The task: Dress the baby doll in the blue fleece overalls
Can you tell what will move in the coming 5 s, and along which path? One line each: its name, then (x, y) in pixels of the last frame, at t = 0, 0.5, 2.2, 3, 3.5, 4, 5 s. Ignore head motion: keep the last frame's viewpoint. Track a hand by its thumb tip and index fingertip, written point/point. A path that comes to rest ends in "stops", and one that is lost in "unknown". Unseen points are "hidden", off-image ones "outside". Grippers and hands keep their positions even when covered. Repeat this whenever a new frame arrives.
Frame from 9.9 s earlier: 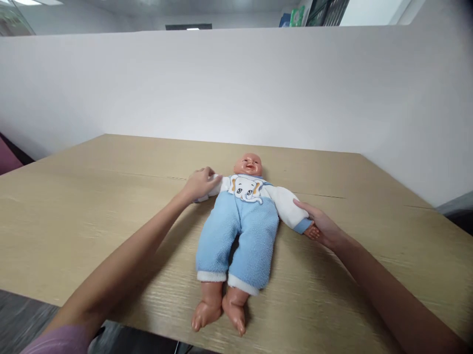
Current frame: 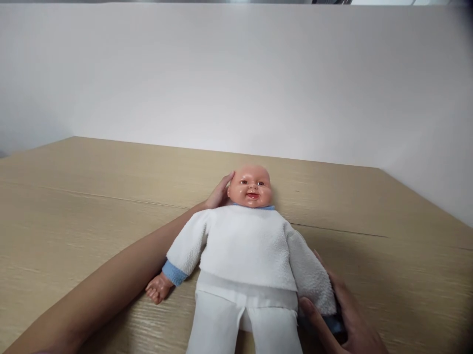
left hand: (236, 171)/(258, 188) (241, 173)/(256, 183) (235, 178)/(242, 184) unknown
right hand: (305, 297)/(309, 260) (308, 301)/(307, 267) (318, 312)/(320, 262) unknown

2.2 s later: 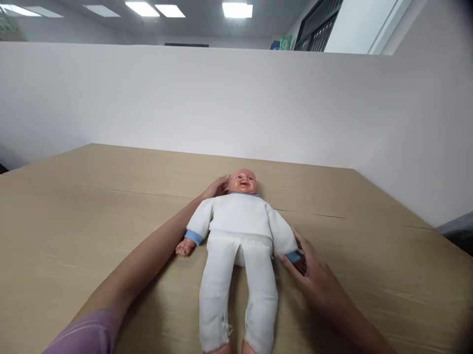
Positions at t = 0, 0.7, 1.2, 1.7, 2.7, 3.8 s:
baby doll in white clothes: (240, 239) (243, 288) stops
blue fleece overalls: hidden hidden outside hidden (251, 304) (261, 263)

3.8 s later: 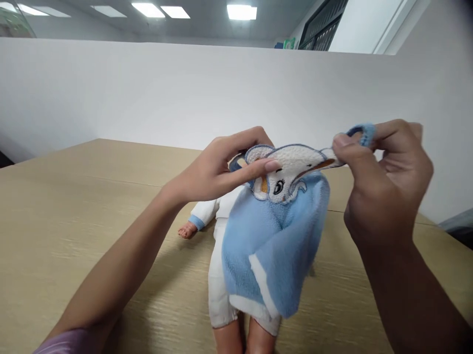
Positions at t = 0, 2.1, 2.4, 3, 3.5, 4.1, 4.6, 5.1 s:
baby doll in white clothes: (225, 226) (225, 226) (225, 226) (225, 226) (225, 226) (245, 214) stops
blue fleece overalls: (275, 231) (282, 226) (297, 238) (269, 301) (245, 329) (245, 275) (242, 347) (236, 334)
left hand: (282, 166)/(273, 168) (260, 205)/(262, 198) (258, 225)/(256, 214) (257, 335)/(260, 266) (220, 319)/(221, 299) (221, 269)/(220, 257) outside/(224, 324) (213, 338)/(219, 306)
right hand: (334, 143)/(346, 153) (311, 266)/(272, 230) unknown

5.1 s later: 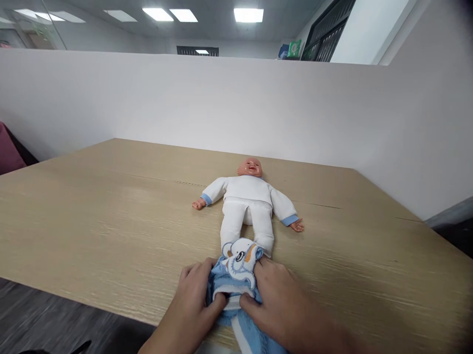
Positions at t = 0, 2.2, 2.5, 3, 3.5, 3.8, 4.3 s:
blue fleece overalls: (238, 290) (257, 262) (263, 258) (263, 253) (267, 255) stops
left hand: (221, 291)/(225, 273) (263, 251)/(263, 240) (264, 242)/(260, 244) (264, 253)/(267, 255) (264, 264)/(268, 258) (268, 260)/(274, 260) (278, 248)/(278, 253)
right hand: (245, 293)/(239, 274) (282, 256)/(268, 248) (283, 254)/(265, 245) (279, 234)/(264, 229) (295, 238)/(275, 238) (312, 279)/(266, 250) (308, 297)/(263, 238)

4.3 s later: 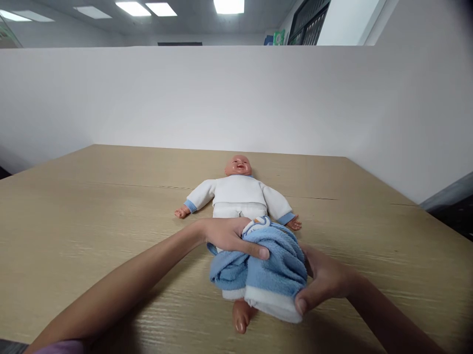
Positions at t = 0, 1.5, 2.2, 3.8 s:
blue fleece overalls: (262, 267) (265, 257) (271, 288) (254, 265)
right hand: (309, 317)/(256, 244) (291, 260)/(276, 236) (273, 310)/(277, 279) (278, 284)/(270, 261)

